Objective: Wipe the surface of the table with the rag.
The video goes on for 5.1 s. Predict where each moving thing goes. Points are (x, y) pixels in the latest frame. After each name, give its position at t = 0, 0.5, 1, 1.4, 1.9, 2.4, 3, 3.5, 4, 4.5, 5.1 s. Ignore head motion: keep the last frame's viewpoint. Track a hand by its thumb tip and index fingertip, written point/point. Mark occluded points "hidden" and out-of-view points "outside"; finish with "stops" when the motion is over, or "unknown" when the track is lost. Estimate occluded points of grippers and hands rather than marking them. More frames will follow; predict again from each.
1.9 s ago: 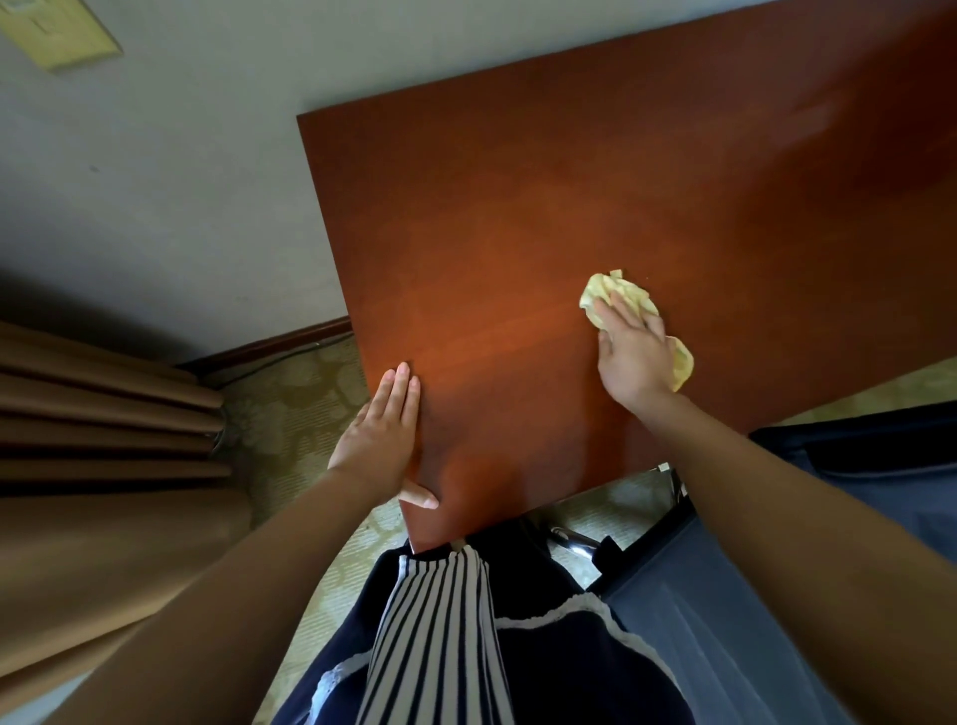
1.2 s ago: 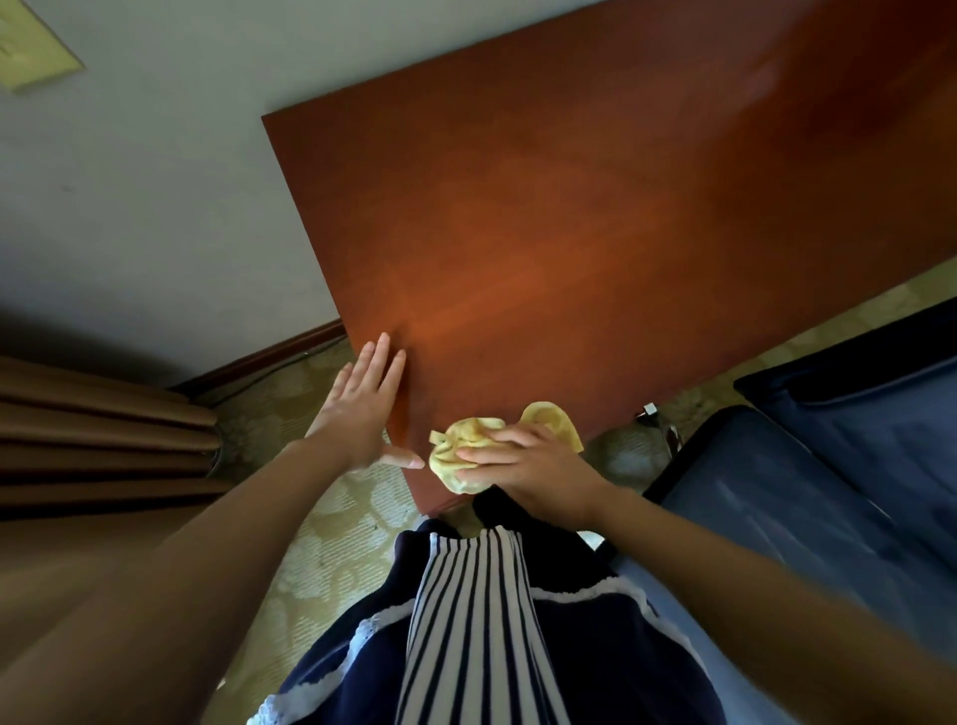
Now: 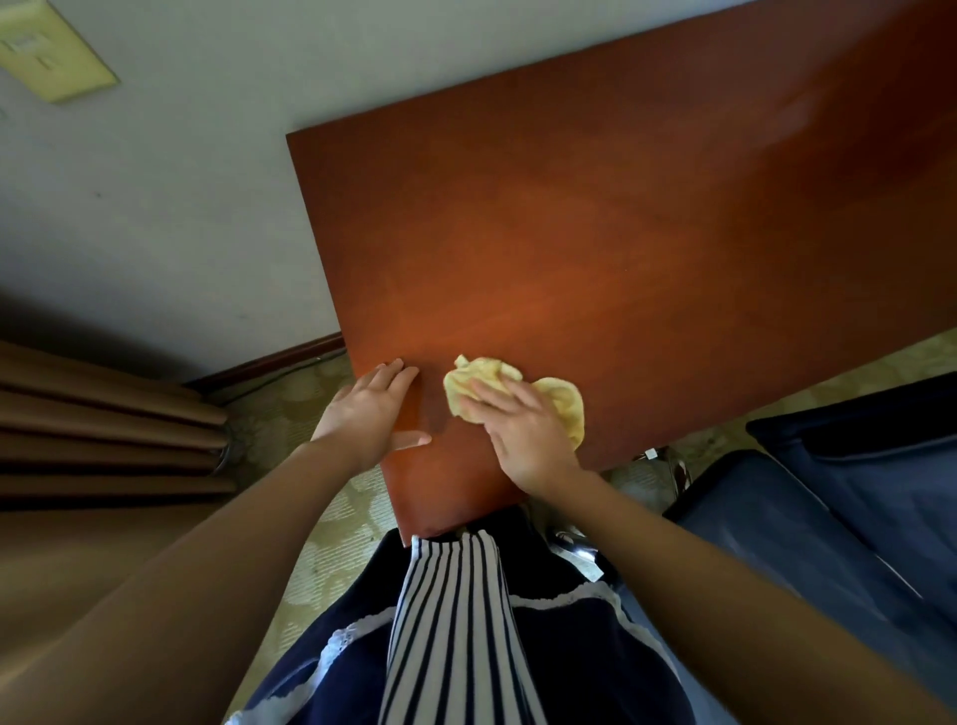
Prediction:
yellow rag: (508, 398) (603, 413) (655, 275) (517, 295) (523, 378) (569, 222) (486, 220) (564, 317) (527, 198) (446, 171) (542, 277)
left hand: (432, 434)/(414, 357) (472, 418)/(417, 329) (461, 412)/(425, 330) (413, 367)/(425, 329) (444, 334)/(410, 269) (475, 352)/(413, 273) (472, 352)/(410, 272) (461, 310)/(403, 244) (462, 304)/(406, 226) (461, 305)/(404, 223) (475, 300)/(422, 218)
right hand: (494, 421)/(462, 401) (613, 448)/(573, 433) (635, 281)/(622, 253) (501, 322)/(475, 285) (548, 407)/(494, 404) (582, 239)/(540, 227) (481, 243)/(449, 229) (587, 331)/(542, 346) (543, 216)/(507, 203) (441, 195)/(405, 177) (561, 311)/(523, 306)

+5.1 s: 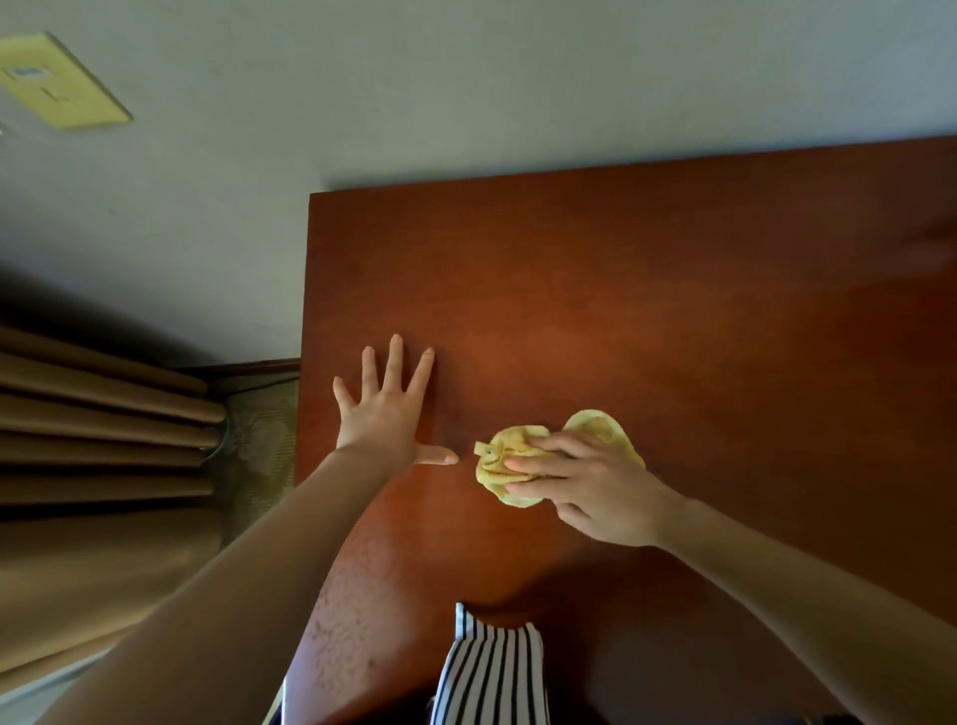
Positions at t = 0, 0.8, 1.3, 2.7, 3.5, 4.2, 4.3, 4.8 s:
yellow rag: (544, 456) (609, 227) (514, 301) (541, 210) (659, 370) (625, 285) (601, 308) (616, 478)
left hand: (460, 456)/(426, 342) (511, 455)/(470, 336) (506, 454)/(470, 339) (506, 457)/(471, 338) (506, 457)/(471, 337) (504, 457)/(473, 334) (503, 457)/(474, 334) (524, 490)/(517, 361)
right hand: (555, 506)/(510, 490) (596, 248)/(574, 212) (501, 322)/(464, 295) (532, 223)/(498, 194) (666, 404)/(625, 378) (602, 295)/(579, 262) (578, 322)/(553, 287) (608, 509)/(568, 484)

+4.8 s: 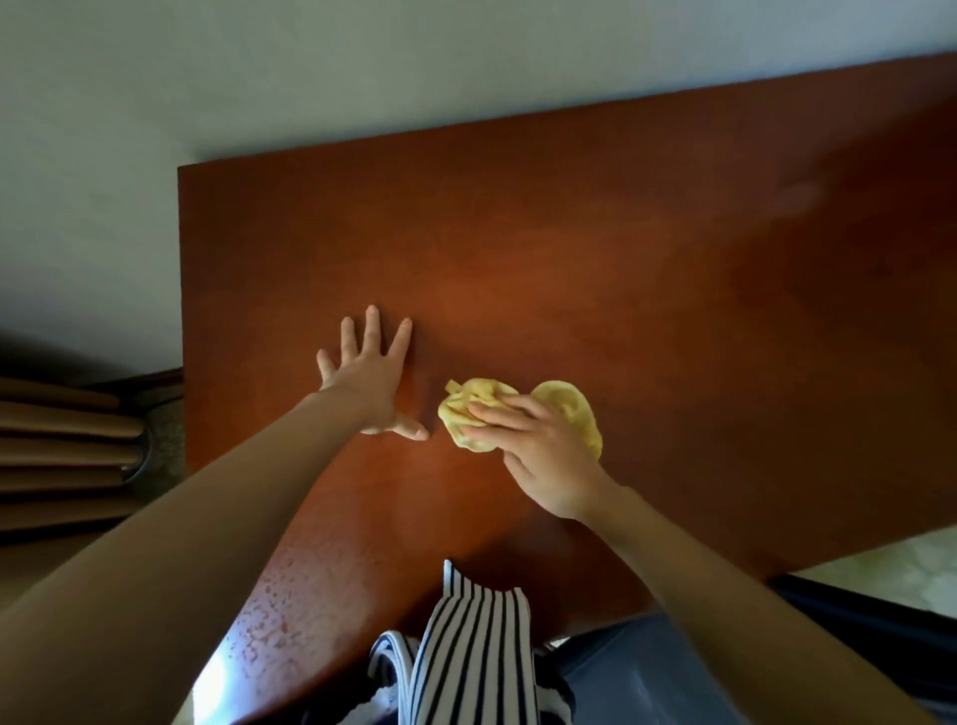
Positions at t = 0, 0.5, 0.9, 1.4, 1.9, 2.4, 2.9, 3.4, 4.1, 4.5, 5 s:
yellow rag: (511, 416) (604, 346) (578, 304) (515, 478) (679, 478) (619, 468) (364, 593) (390, 647) (578, 566) (403, 651) (618, 555)
left hand: (425, 441)/(407, 316) (458, 491)/(431, 348) (457, 493)/(433, 346) (440, 513)/(431, 373) (411, 583)/(419, 439) (335, 614)/(391, 477) (276, 585)/(314, 516) (242, 639)/(299, 523) (273, 655)/(302, 518) (263, 688)/(298, 520) (267, 694)/(291, 522)
right hand: (507, 446)/(466, 428) (612, 368)/(573, 349) (553, 318)/(539, 276) (499, 504)/(467, 472) (685, 501)/(647, 466) (593, 467)/(589, 420) (340, 607)/(329, 547) (397, 721)/(366, 656) (533, 557)/(558, 523) (365, 688)/(359, 663) (597, 582)/(595, 553)

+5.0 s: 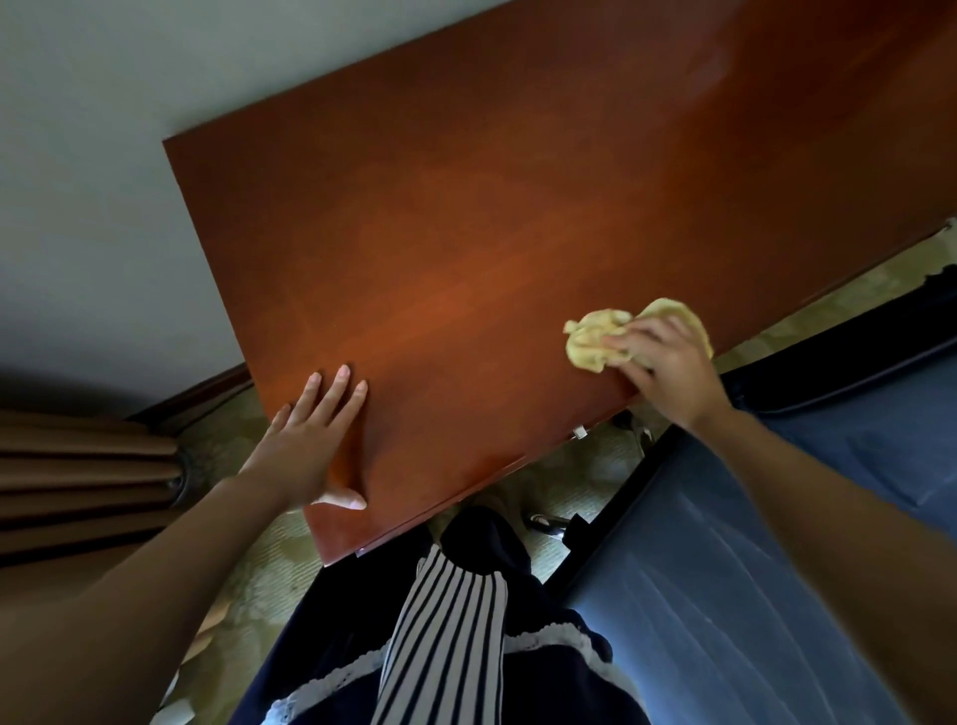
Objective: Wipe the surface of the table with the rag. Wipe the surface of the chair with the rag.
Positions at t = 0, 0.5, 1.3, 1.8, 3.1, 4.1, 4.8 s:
yellow rag: (628, 336) (579, 337) (322, 401) (282, 289) (636, 306) (342, 529) outside
left hand: (372, 512)/(351, 374) (355, 473)/(343, 385) (254, 446)/(221, 391) (230, 452)/(197, 406) (433, 480)/(416, 378) (317, 496)/(348, 453) outside
right hand: (618, 365)/(610, 342) (544, 342)/(550, 328) (330, 435)/(314, 440) (258, 300)/(254, 290) (616, 317)/(617, 299) (313, 528)/(318, 505) outside

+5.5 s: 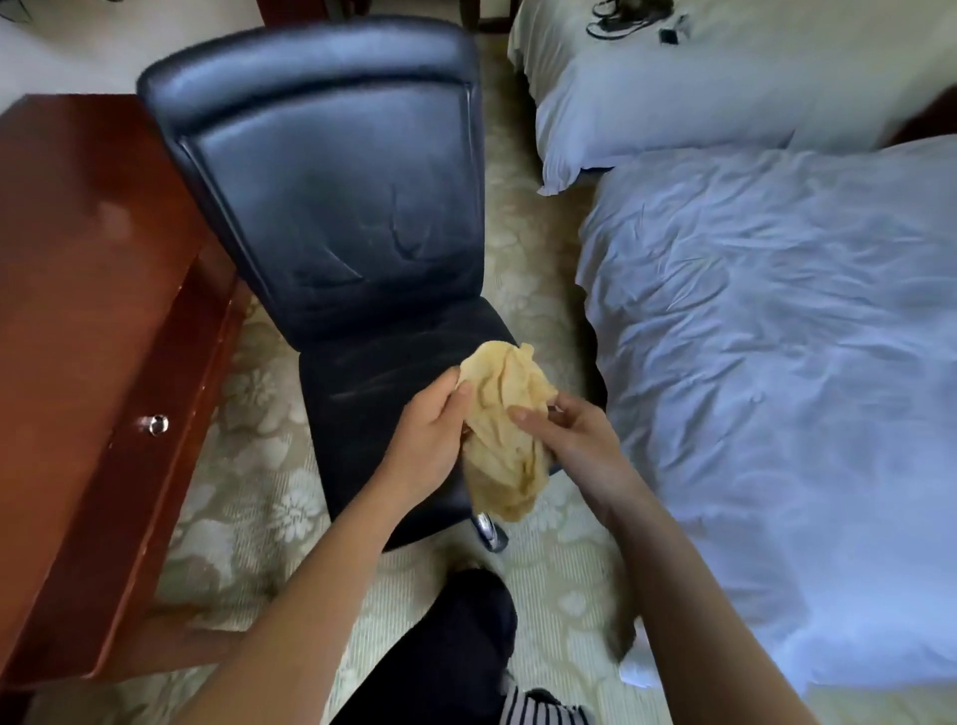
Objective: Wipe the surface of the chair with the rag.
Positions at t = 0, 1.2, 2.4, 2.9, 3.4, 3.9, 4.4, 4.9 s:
yellow rag: (505, 426) (572, 420) (484, 432) (438, 428) (480, 444) (423, 429) (502, 442) (489, 359)
left hand: (468, 381)/(491, 394) (515, 483)/(488, 468) (443, 503)/(370, 492) (443, 503)/(370, 493) (444, 503)/(371, 493) (445, 503)/(373, 493) (478, 489)/(418, 464) (496, 472)/(451, 450)
right hand: (510, 411)/(513, 409) (559, 415)/(554, 412) (481, 450)/(475, 442) (435, 441)/(423, 440) (492, 453)/(479, 452) (421, 441)/(413, 445) (509, 457)/(494, 452) (488, 369)/(481, 361)

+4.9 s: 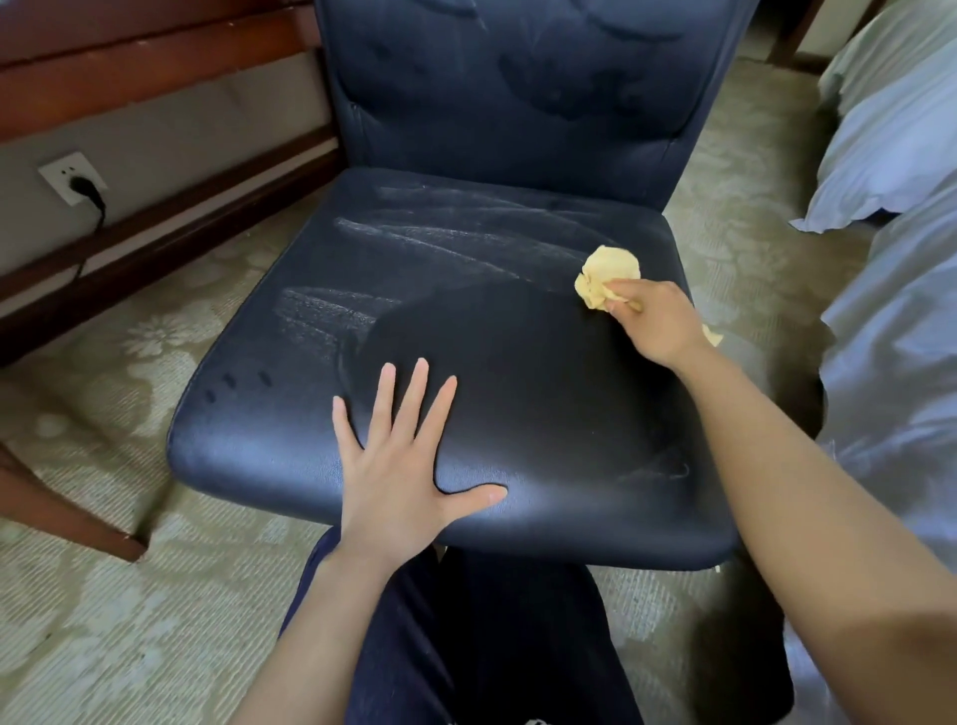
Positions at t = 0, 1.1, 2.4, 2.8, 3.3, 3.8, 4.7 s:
yellow rag: (621, 287) (646, 286) (646, 274) (528, 382) (720, 374) (459, 425) (760, 399)
black leather office chair: (478, 332) (458, 331) (465, 333) (475, 336) (471, 333) (484, 331) (474, 337)
left hand: (506, 482)/(448, 390) (504, 487)/(446, 391) (544, 483)/(471, 399) (506, 447)/(479, 375) (394, 439)/(345, 390) (383, 440)/(355, 383) (381, 440)/(354, 388)
right hand: (609, 301)/(601, 288) (653, 305)/(640, 290) (640, 289)/(620, 264) (519, 408)/(486, 379) (724, 396)/(715, 372) (457, 458)/(429, 431) (741, 432)/(753, 402)

